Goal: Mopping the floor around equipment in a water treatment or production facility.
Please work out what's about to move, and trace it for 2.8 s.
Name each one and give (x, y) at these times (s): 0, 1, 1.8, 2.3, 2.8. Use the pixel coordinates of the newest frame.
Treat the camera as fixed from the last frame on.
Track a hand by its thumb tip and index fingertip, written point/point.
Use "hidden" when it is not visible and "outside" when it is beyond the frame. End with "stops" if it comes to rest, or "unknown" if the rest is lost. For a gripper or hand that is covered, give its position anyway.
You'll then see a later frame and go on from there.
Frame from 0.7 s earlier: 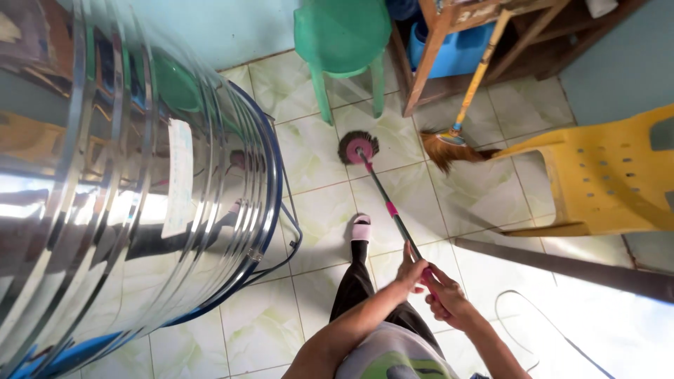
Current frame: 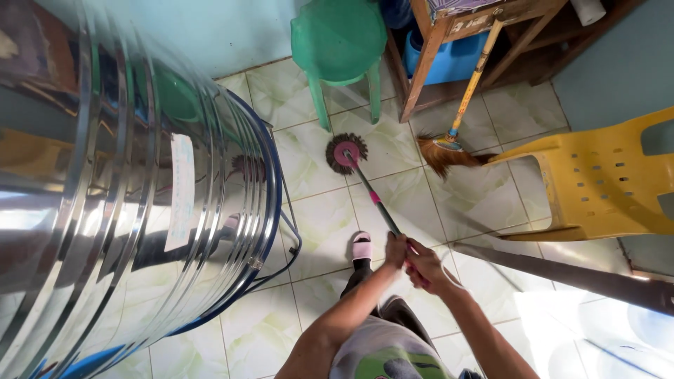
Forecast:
pink round-headed spin mop: (374, 196) (407, 187) (433, 273) (361, 219) (352, 225)
left hand: (404, 233)/(401, 235) (424, 229)/(417, 229) (486, 315)/(449, 293) (392, 242)/(383, 234) (403, 270)/(398, 251)
right hand: (407, 248)/(400, 239) (421, 247)/(420, 242) (500, 346)/(491, 329) (404, 275)/(402, 255) (407, 266)/(402, 257)

